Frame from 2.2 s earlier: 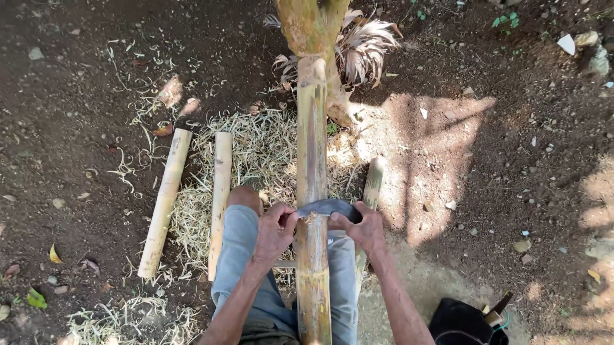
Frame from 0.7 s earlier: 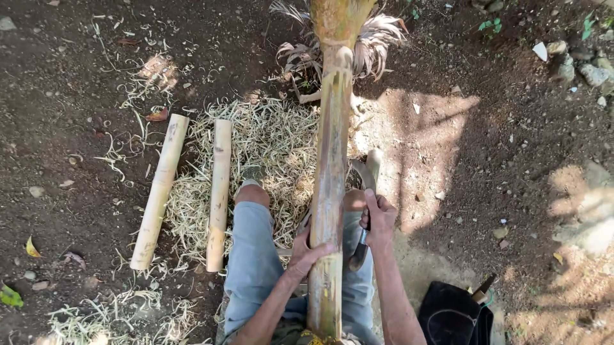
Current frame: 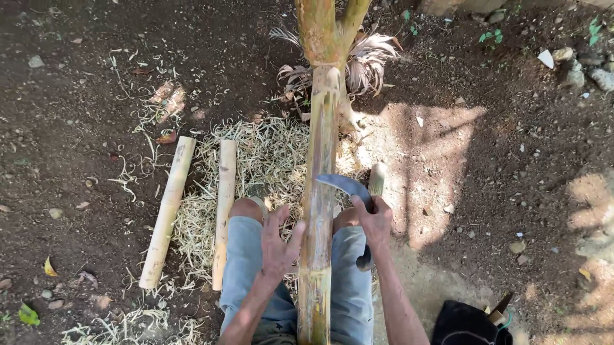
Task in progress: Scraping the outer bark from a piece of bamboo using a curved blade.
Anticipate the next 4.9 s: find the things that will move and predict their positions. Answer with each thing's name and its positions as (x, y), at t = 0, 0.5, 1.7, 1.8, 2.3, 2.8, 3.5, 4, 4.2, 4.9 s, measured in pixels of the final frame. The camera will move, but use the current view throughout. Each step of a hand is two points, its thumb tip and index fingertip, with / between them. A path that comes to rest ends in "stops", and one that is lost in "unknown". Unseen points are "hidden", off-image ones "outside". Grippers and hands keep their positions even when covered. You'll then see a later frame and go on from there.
curved sickle with dark handle: (357, 190) (340, 137) (341, 58) (341, 57) (348, 54) (346, 61) (347, 59) (345, 60) (344, 68) (342, 66)
left hand: (302, 225)/(288, 207) (321, 137)/(317, 138) (315, 59)/(303, 53) (316, 61)/(304, 53) (322, 48)/(312, 46) (321, 54)/(313, 53) (315, 56)/(309, 55) (318, 55)/(309, 51) (316, 62)/(310, 60) (316, 57)/(313, 58)
right hand: (355, 197)/(363, 205) (336, 144)/(353, 141) (360, 74)/(366, 68) (361, 75)/(368, 67) (368, 77)/(373, 74) (364, 89)/(372, 78) (366, 81)/(370, 74) (360, 85)/(365, 75) (361, 95)/(365, 86) (360, 99)/(365, 95)

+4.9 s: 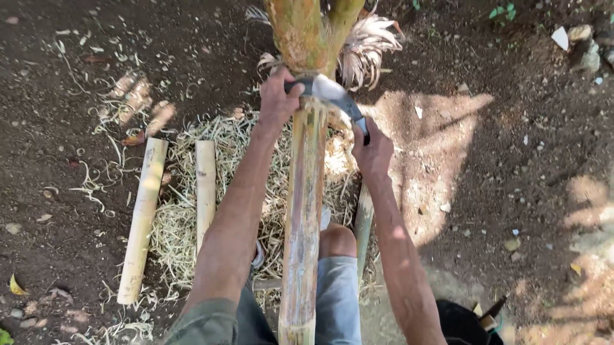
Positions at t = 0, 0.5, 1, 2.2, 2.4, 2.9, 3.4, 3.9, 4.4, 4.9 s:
left hand: (304, 85)/(299, 86) (294, 97)/(290, 97) (300, 86)/(296, 80) (302, 80)/(297, 73) (296, 96)/(293, 90) (301, 86)/(294, 77) (305, 82)/(300, 72) (301, 81)/(294, 75) (303, 83)/(297, 79) (304, 82)/(297, 71)
right hand: (357, 132)/(364, 126) (359, 134)/(365, 128) (358, 116)/(361, 112) (357, 124)/(362, 123) (355, 136)/(360, 128) (356, 109)/(359, 102) (351, 124)/(353, 113) (357, 111)/(361, 105) (354, 120)/(357, 114) (355, 113)/(359, 102)

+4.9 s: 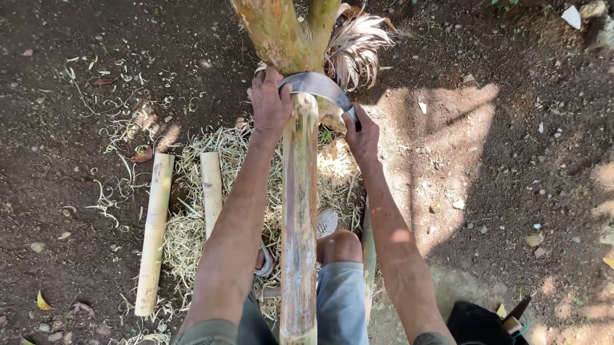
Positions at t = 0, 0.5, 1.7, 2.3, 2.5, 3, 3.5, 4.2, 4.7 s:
curved sickle with dark handle: (327, 87) (330, 108) (330, 172) (316, 92) (316, 103) (312, 108) (316, 142) (310, 158) (317, 119)
left hand: (288, 87)/(280, 76) (292, 101)/(290, 96) (293, 172)/(294, 172) (286, 96)/(282, 91) (287, 110)/(285, 109) (283, 114)/(282, 115) (287, 152)/(286, 153) (282, 167)/(280, 168) (287, 127)/(287, 127)
right hand: (344, 114)/(348, 103) (349, 138)/(354, 130) (340, 177)/(346, 174) (318, 102)/(325, 81) (317, 113)/(322, 97) (313, 119)/(317, 104) (317, 151)/(322, 135) (314, 167)/(320, 147) (319, 131)/(335, 127)

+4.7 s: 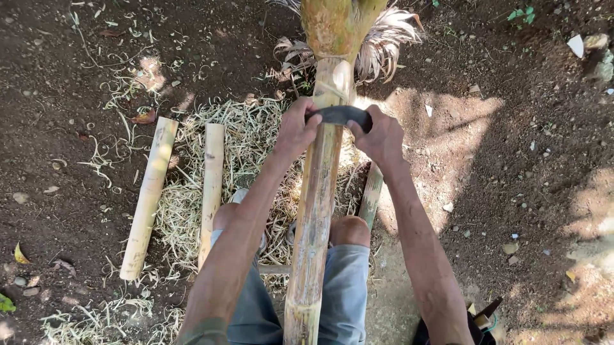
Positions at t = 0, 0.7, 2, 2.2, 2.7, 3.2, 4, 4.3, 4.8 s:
curved sickle with dark handle: (347, 114) (351, 115) (341, 89) (341, 95) (336, 136) (330, 184) (329, 156) (330, 102) (326, 112)
left hand: (316, 118)/(317, 117) (313, 118)/(308, 121) (309, 98)/(302, 99) (310, 103)/(301, 104) (304, 144)/(293, 138) (296, 192)/(284, 182) (294, 171)/(285, 171) (296, 118)/(288, 120) (293, 126)/(284, 132)
right hand: (348, 127)/(363, 125) (348, 124)/(366, 121) (362, 104)/(374, 111) (362, 108)/(371, 113) (355, 151)/(365, 151) (350, 198)/(360, 196) (350, 166)/(361, 170) (353, 113)/(364, 115) (350, 123)/(360, 124)

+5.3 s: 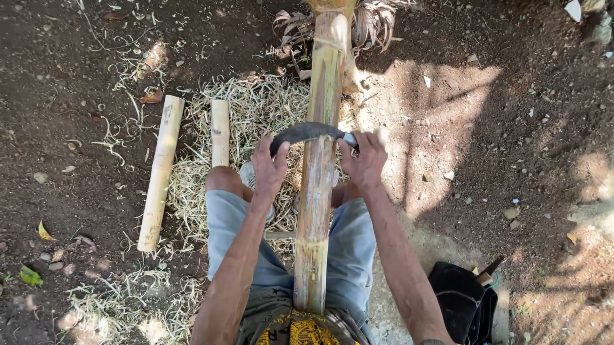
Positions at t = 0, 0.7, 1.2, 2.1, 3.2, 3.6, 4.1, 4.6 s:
curved sickle with dark handle: (318, 129) (312, 185) (313, 195) (313, 196) (334, 66) (330, 100) (325, 129) (330, 107)
left hand: (284, 142)/(275, 139) (278, 195)/(268, 192) (279, 208)/(269, 206) (278, 209)/(268, 205) (302, 75)/(296, 68) (296, 107)/(289, 106) (293, 139)/(282, 132) (298, 120)/(292, 118)
right hand: (341, 140)/(353, 132) (335, 195)/(348, 186) (335, 206)/(347, 197) (334, 210)/(345, 202) (352, 80)/(360, 85) (348, 114)/(358, 112) (347, 140)/(356, 137) (351, 120)/(359, 123)

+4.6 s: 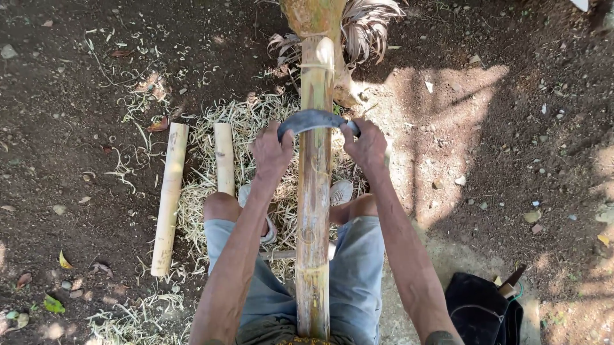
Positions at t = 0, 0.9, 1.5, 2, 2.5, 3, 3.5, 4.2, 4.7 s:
curved sickle with dark handle: (321, 118) (323, 106) (320, 148) (332, 67) (330, 85) (323, 140) (326, 157) (372, 164) (381, 151)
long partly scraped bamboo pole: (314, 182) (314, 182) (314, 182) (314, 182) (314, 182) (314, 182) (314, 182) (324, 206) (317, 207)
left hand: (290, 134)/(284, 133) (291, 117)/(281, 114) (288, 160)/(278, 152) (300, 75)/(292, 74) (299, 94)/(287, 90) (289, 154)/(279, 149) (296, 169)/(290, 151) (322, 330)/(318, 283) (318, 328)/(308, 280)
right hand: (344, 129)/(353, 131) (342, 117)/(350, 113) (341, 156)/(350, 150) (351, 78)/(356, 80) (347, 95)/(354, 92) (341, 148)/(348, 145) (343, 167)/(351, 174) (385, 199)/(377, 206) (389, 199)/(381, 206)

